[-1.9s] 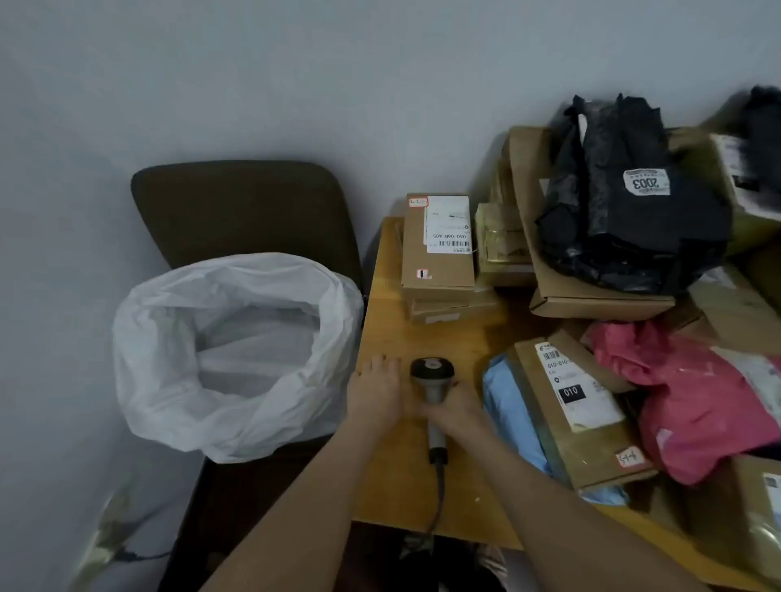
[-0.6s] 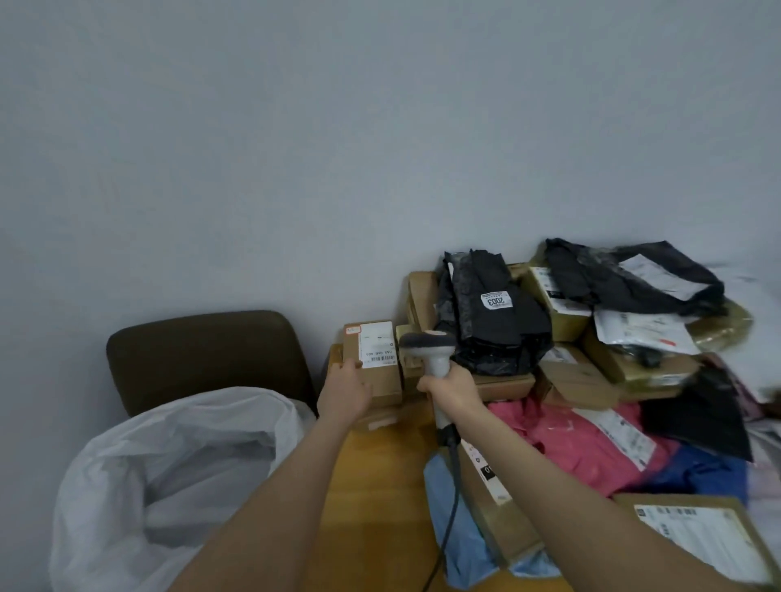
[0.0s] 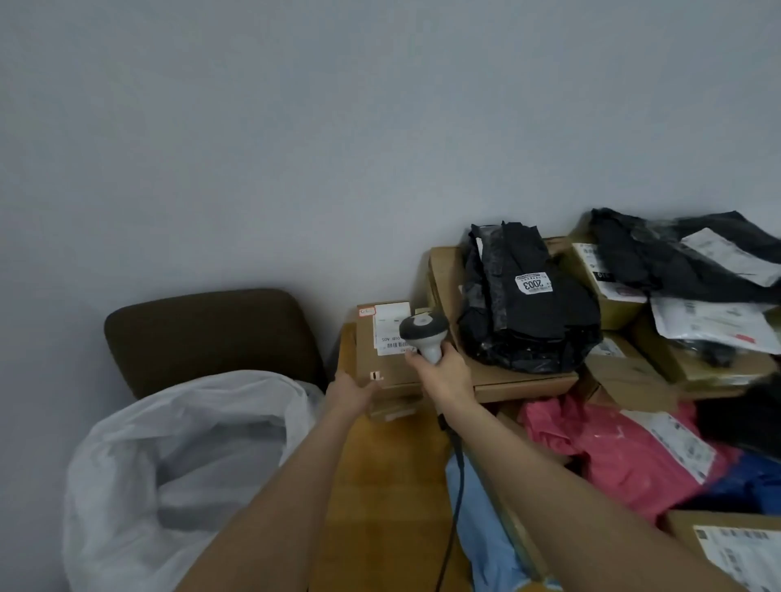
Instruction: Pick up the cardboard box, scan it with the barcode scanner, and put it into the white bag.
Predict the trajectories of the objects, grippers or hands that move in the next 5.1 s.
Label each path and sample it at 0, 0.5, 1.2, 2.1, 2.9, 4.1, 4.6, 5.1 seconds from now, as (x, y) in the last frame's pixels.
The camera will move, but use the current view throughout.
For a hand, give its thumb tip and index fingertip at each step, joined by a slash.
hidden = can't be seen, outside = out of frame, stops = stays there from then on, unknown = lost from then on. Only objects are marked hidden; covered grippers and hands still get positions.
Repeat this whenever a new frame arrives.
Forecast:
grey handheld barcode scanner: (428, 344) (421, 342) (414, 391) (411, 438) (414, 459) (257, 403) (289, 409) (346, 385)
narrow cardboard box with large white label: (387, 347) (388, 348) (357, 341) (355, 363) (347, 377) (208, 464) (262, 456) (257, 462)
left hand: (380, 379)/(353, 373) (369, 369)/(362, 373) (329, 390)/(319, 378) (326, 413)/(313, 397) (322, 432)/(308, 416) (185, 481)/(181, 490) (237, 484)/(239, 483) (306, 388)/(298, 389)
right hand: (405, 349)/(420, 348) (399, 347)/(411, 348) (382, 402)/(392, 408) (383, 457)/(386, 473) (380, 473)/(387, 475) (238, 412)/(242, 414) (273, 419)/(275, 418) (326, 395)/(328, 399)

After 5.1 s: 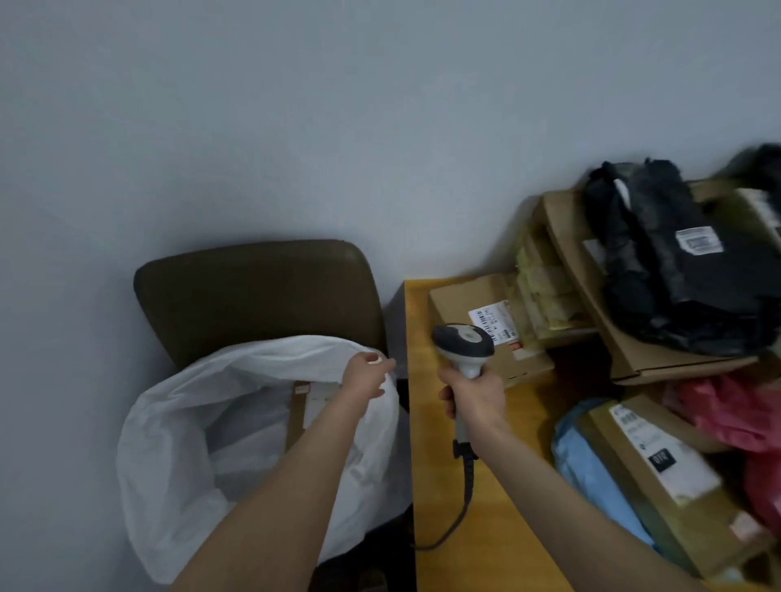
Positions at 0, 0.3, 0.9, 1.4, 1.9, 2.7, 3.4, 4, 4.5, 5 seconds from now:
grey handheld barcode scanner: (466, 363) (570, 371) (578, 370) (553, 386) (555, 426) (527, 466) (426, 420) (321, 407) (330, 411) (342, 401)
wide cardboard box with blue-edged label: (488, 327) (481, 328) (440, 345) (435, 364) (428, 351) (429, 367) (317, 416) (231, 434) (242, 426) (246, 432)
left hand: (393, 358)/(376, 357) (488, 357)/(462, 372) (397, 352)/(387, 350) (375, 325)/(367, 342) (377, 370)/(360, 350) (379, 378)/(367, 360) (280, 450)/(274, 446) (224, 460)/(216, 467) (263, 458)/(262, 458) (258, 456)/(258, 436)
right hand: (441, 373)/(444, 378) (541, 378)/(546, 388) (545, 380)/(560, 375) (517, 399)/(531, 388) (513, 438)/(521, 440) (493, 487)/(503, 501) (398, 439)/(405, 442) (302, 421)/(306, 421) (313, 424)/(317, 428) (324, 414)/(325, 416)

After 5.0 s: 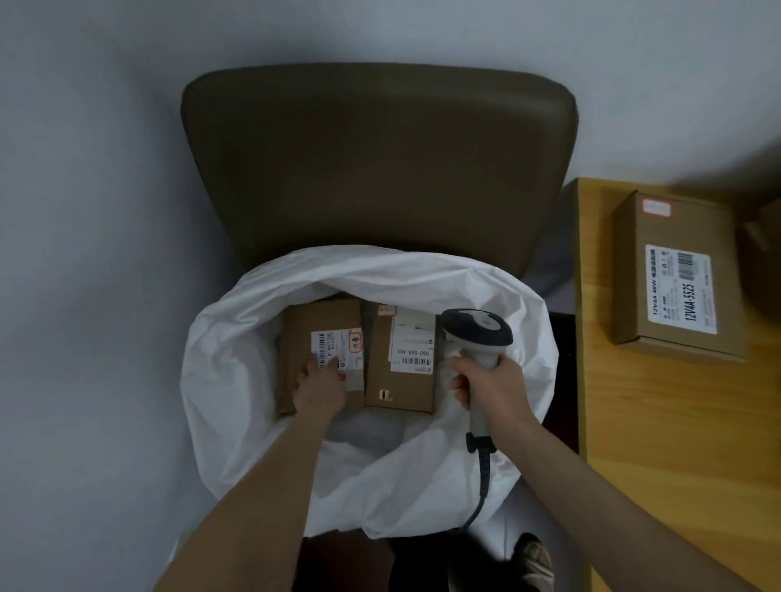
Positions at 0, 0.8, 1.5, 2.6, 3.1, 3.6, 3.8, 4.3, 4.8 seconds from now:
grey handheld barcode scanner: (481, 350) outside outside outside (727, 494) (549, 390) (548, 391) (542, 395) (671, 429)
small cardboard box labelled 12V4A-5525: (680, 277) (703, 276) (713, 307) (606, 371) (472, 375) (413, 372) (431, 371) (430, 394) (445, 434)
left hand: (336, 384)/(333, 358) (656, 304)/(611, 293) (611, 307)/(573, 293) (482, 369)/(445, 298) (384, 386)/(356, 338) (365, 379)/(342, 348) (385, 372)/(365, 344) (370, 401)/(364, 395) (479, 358)/(470, 323)
right hand: (451, 362)/(454, 367) (765, 337)/outside outside outside (657, 519)/(658, 524) (515, 400)/(517, 409) (515, 403)/(518, 413) (513, 407)/(513, 412) (616, 432)/(620, 449)

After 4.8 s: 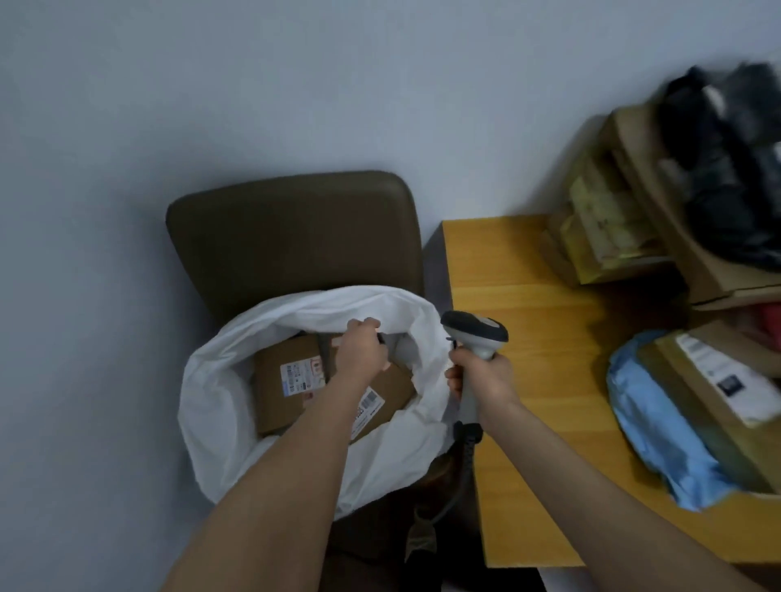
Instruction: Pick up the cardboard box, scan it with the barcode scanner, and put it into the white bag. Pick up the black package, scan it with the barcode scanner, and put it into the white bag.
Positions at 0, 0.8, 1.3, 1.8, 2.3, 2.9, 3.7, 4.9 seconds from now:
grey handheld barcode scanner: (476, 349) outside outside outside outside outside outside (461, 322)
flat black package labelled 2003: (747, 153) (747, 153) (777, 156) (762, 128) (689, 205) (681, 230) (710, 231) (348, 376)
left hand: (381, 341)/(376, 320) (744, 356)/(721, 305) outside outside (775, 188)/(725, 192) (740, 236)/(711, 239) (743, 248)/(728, 243) (323, 378)/(323, 379)
right hand: (450, 359)/(451, 367) outside outside outside outside outside outside (441, 349)/(445, 351)

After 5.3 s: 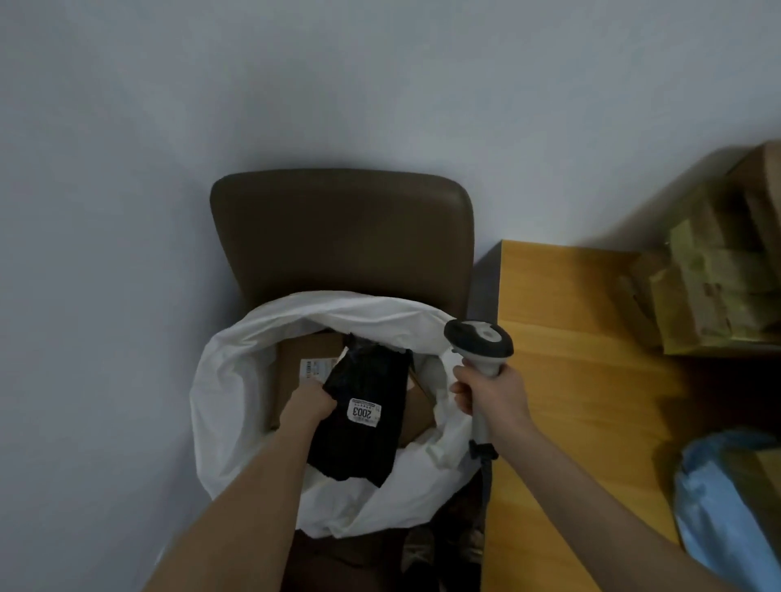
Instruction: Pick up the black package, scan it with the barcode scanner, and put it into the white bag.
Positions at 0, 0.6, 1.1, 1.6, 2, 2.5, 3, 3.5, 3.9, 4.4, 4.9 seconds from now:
grey handheld barcode scanner: (482, 361) (499, 376) (651, 342) outside outside outside outside outside outside (638, 401) (406, 360)
flat black package labelled 2003: (362, 409) (406, 396) (414, 387) stops
bulky black package labelled 2004: outside outside outside outside outside (751, 278) (712, 293) (707, 299) (648, 324) (436, 434) (333, 396)
left hand: (333, 400)/(322, 398) (387, 392)/(365, 379) (489, 290)/(474, 249) outside outside outside (774, 301)/(762, 281) (743, 303)/(735, 286) (678, 329)/(659, 303) (394, 447)/(377, 434) (286, 388)/(279, 383)
right hand: (455, 374)/(457, 379) (474, 387)/(476, 390) (591, 334)/(598, 351) outside outside outside outside outside outside (597, 430)/(606, 438) (383, 374)/(384, 377)

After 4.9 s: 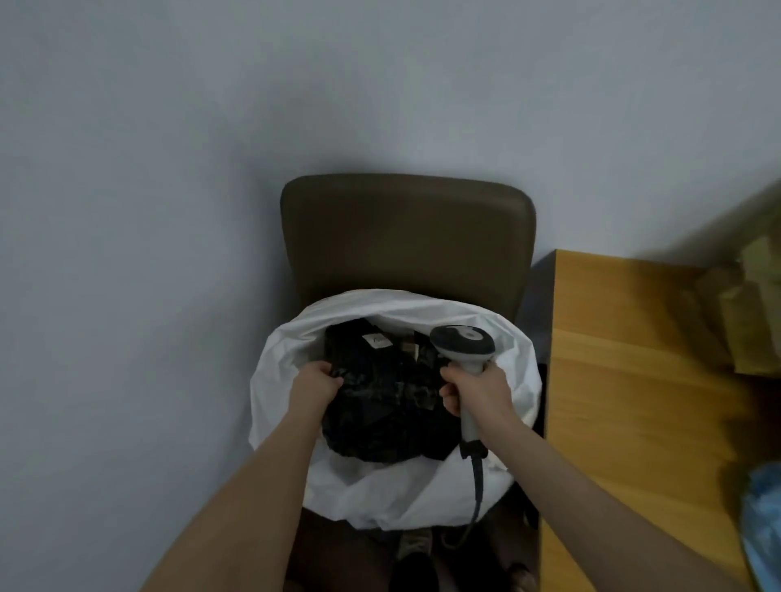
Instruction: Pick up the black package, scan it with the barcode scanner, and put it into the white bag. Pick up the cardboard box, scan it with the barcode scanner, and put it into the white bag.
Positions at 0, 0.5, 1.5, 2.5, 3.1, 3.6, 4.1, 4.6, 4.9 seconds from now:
grey handheld barcode scanner: (467, 361) (455, 375) (739, 437) outside outside outside outside outside outside
bulky black package labelled 2004: (381, 393) (393, 386) (371, 375) stops
left hand: (342, 381)/(334, 376) (368, 384)/(359, 368) (552, 364)/(562, 329) outside outside outside outside outside outside
right hand: (444, 374)/(445, 376) (436, 384)/(437, 389) (685, 431)/(682, 439) outside outside outside outside outside outside

